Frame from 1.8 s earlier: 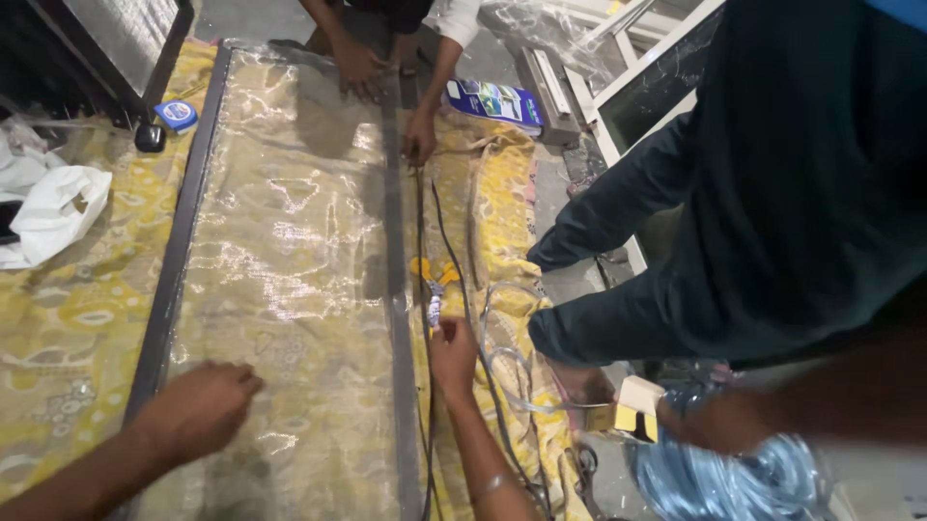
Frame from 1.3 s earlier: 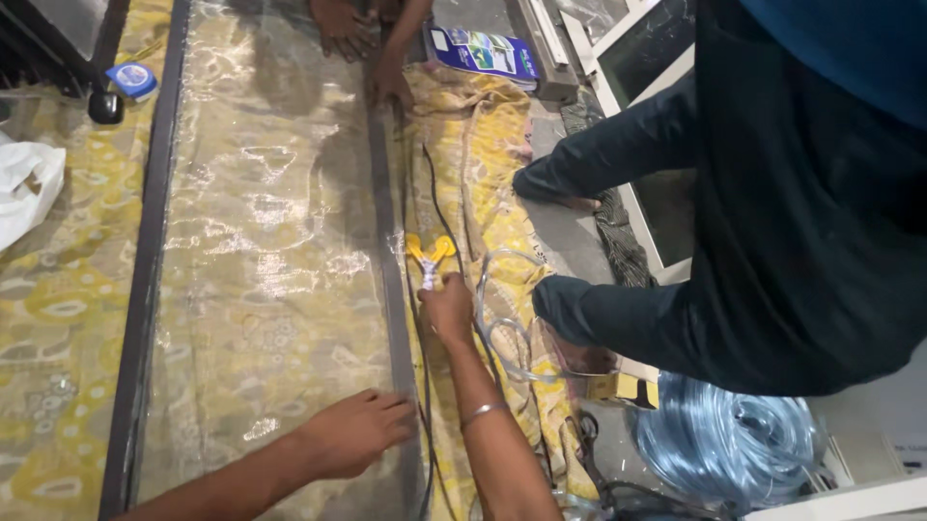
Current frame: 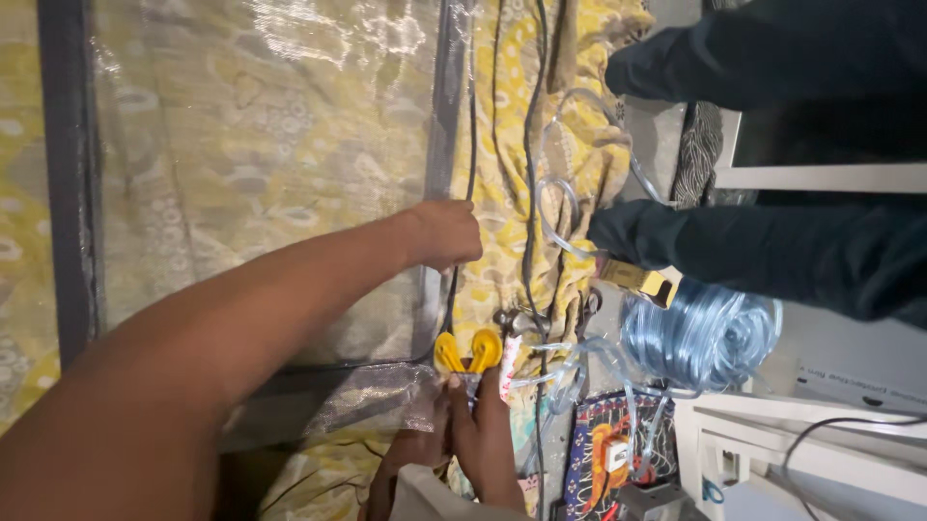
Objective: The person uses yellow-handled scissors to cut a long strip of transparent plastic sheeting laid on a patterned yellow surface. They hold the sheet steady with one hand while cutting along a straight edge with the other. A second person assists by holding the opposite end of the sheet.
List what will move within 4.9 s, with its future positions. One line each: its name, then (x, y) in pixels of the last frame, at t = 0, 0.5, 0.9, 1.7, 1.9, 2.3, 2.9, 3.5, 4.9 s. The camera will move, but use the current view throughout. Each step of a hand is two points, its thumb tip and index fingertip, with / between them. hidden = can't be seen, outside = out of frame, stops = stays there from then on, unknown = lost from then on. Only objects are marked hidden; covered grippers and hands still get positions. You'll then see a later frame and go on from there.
yellow double-wheel roller tool: (466, 369) (442, 354) (434, 362) (438, 335) (436, 364) (436, 354) (454, 319) (451, 306) (519, 355)
black rubber spline cord: (471, 188) (473, 176) (473, 185) (478, 175) (474, 192) (466, 193) (492, 192) (497, 141) (476, 130)
left hand: (442, 266)/(450, 259) (438, 264)/(446, 258) (447, 258)/(455, 261) (434, 260)/(457, 251) (434, 267)/(456, 258) (444, 261)/(454, 254) (449, 265)/(463, 258) (455, 208)/(459, 207) (461, 202)/(460, 207)
right hand: (451, 383)/(462, 375) (432, 373)/(459, 359) (424, 378)/(454, 367) (421, 353)/(458, 340) (422, 364)/(461, 347) (421, 355)/(455, 339) (432, 340)/(460, 328) (431, 316)/(468, 299) (493, 361)/(512, 347)

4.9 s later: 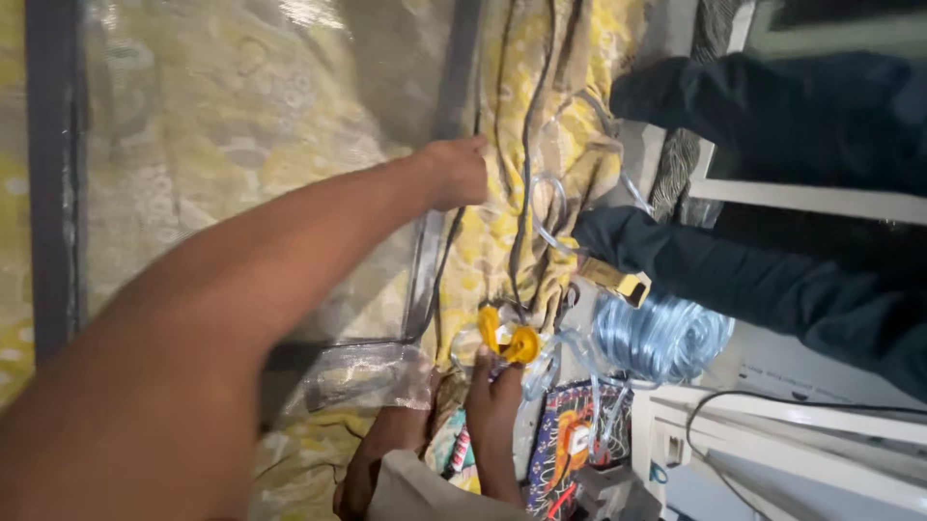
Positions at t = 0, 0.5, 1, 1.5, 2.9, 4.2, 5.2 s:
yellow double-wheel roller tool: (503, 352) (456, 368) (486, 380) stops
black rubber spline cord: (477, 130) (473, 197) (478, 224) stops
flat dark metal chisel: hidden hidden hidden hidden hidden (334, 406) (302, 416)
left hand: (457, 199)/(455, 205) (429, 273)/(458, 277) (445, 340)/(443, 341) (386, 345)/(407, 343) (373, 337)/(402, 331) outside (91, 302)/(51, 290)
right hand: (479, 357)/(498, 344) (445, 395)/(453, 382) (496, 419)/(506, 409) (541, 444)/(542, 435) (496, 430)/(494, 429) (472, 334)/(476, 324) (323, 465)/(298, 451)

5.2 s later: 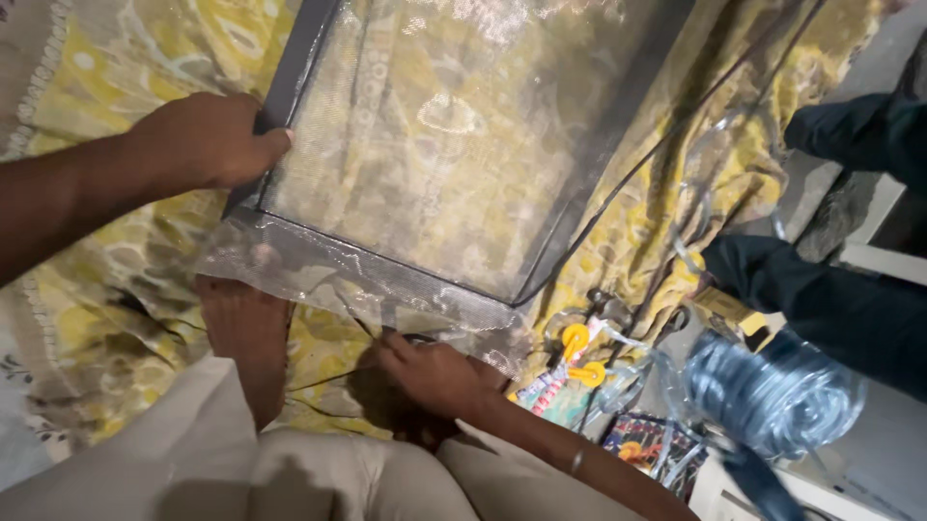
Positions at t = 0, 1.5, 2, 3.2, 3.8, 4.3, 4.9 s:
black rubber spline cord: (634, 171) (634, 171) (634, 171) (590, 199) (594, 179) (592, 173) (533, 160)
flat dark metal chisel: (391, 324) (727, 336) (547, 352) (536, 312) stops
left hand: (277, 145)/(246, 128) (533, 285)/(549, 278) (516, 279)/(525, 272) (540, 273)/(539, 272) (528, 266)/(523, 260) (531, 271)/(530, 265) (532, 265)/(557, 269)
right hand: (400, 374)/(382, 352) (758, 377)/(712, 374) (565, 358)/(557, 352) (543, 312)/(542, 312) (535, 298)/(533, 289) (528, 292)/(527, 292) (528, 301)/(529, 294)

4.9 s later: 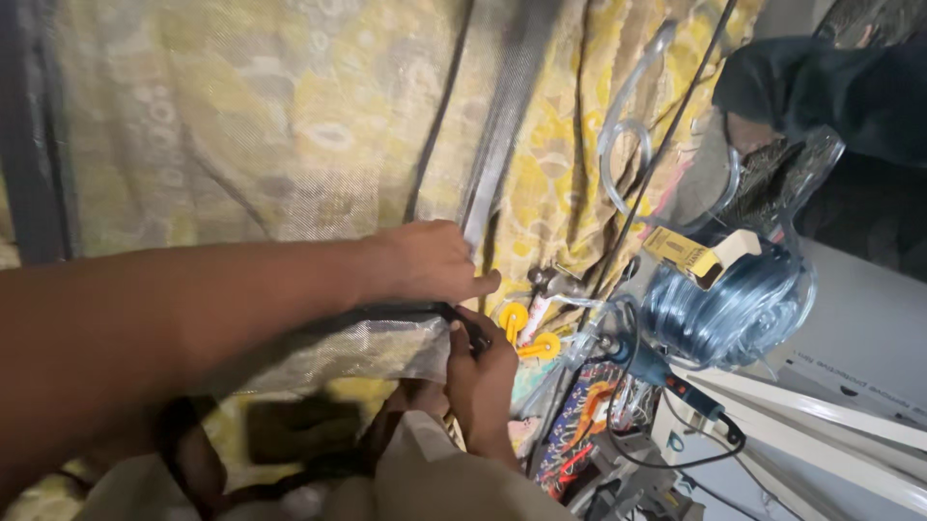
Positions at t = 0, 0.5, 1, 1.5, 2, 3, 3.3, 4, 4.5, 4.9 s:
black rubber spline cord: (424, 166) (453, 191) (419, 194) (418, 181) (471, 196) (461, 211) (459, 218) (445, 213) stops
flat dark metal chisel: (469, 329) (460, 346) (465, 334) (489, 349) (445, 342) (476, 348) (472, 345) (471, 343) (474, 342) (477, 338)
left hand: (454, 282)/(485, 276) (426, 284)/(422, 281) (425, 302)/(424, 286) (431, 284)/(441, 285) (458, 291)/(479, 287) (444, 307)/(435, 301) (456, 300)/(473, 293) (444, 303)/(445, 296) stops
right hand: (457, 327)/(459, 311) (454, 341)/(455, 324) (454, 339)/(452, 317) (485, 354)/(485, 330) (459, 390)/(442, 351) (471, 349)/(463, 329) (468, 343)/(463, 325) (461, 338)/(457, 323) (465, 336)/(462, 320) (465, 333)/(464, 317)

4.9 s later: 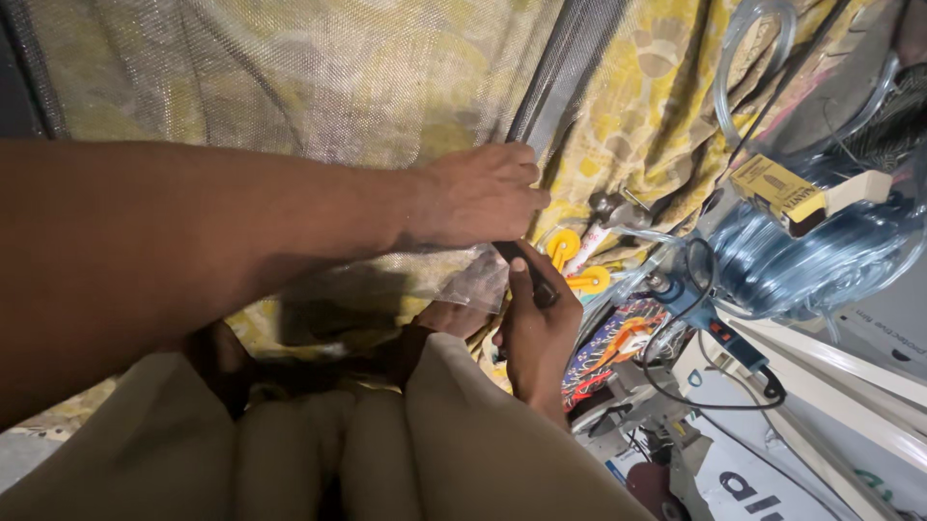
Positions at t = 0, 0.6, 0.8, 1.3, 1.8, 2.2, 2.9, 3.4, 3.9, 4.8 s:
black rubber spline cord: (523, 113) (530, 104) (531, 99) (537, 96) (529, 110) (530, 100) (527, 109) (534, 97) (535, 94) (533, 101)
flat dark metal chisel: (526, 272) (510, 273) (506, 275) (539, 295) (523, 286) (531, 271) (516, 280) (506, 269) (508, 282) (521, 272)
left hand: (488, 225)/(488, 216) (489, 226)/(484, 219) (485, 232)/(477, 224) (517, 206)/(511, 207) (492, 230)/(486, 221) (499, 219)/(494, 217) (491, 218)/(497, 206) (493, 218)/(490, 222) (493, 213)/(486, 218) (498, 220)/(501, 215)
right hand: (514, 265)/(513, 245) (496, 256)/(497, 239) (496, 257)/(503, 233) (532, 295)/(542, 270) (514, 280)/(512, 259) (522, 266)/(520, 246) (500, 252)/(505, 234) (499, 275)/(501, 251) (497, 282)/(506, 255) (520, 276)/(521, 253)

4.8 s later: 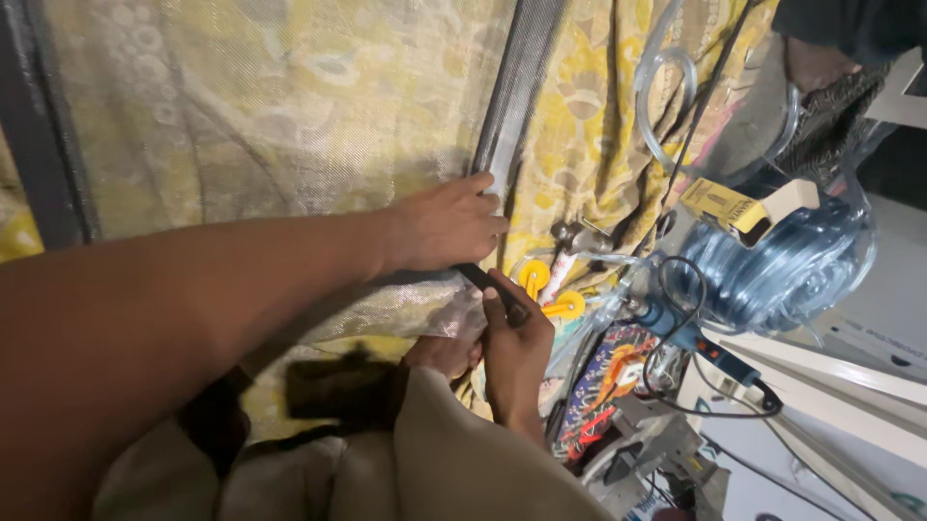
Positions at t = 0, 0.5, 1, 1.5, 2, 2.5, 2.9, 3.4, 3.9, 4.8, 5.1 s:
flat dark metal chisel: (491, 291) (492, 288) (487, 319) (481, 306) (467, 290) (463, 276) (472, 272) (495, 289) (467, 276) stops
right hand: (489, 293)/(490, 274) (477, 278)/(477, 264) (470, 298)/(474, 276) (482, 315)/(484, 288) (483, 323)/(464, 293) (499, 314)/(467, 281) (504, 307)/(468, 265) (503, 296)/(470, 258) (516, 338)/(473, 293) (510, 319)/(470, 278) (498, 318)/(466, 272)

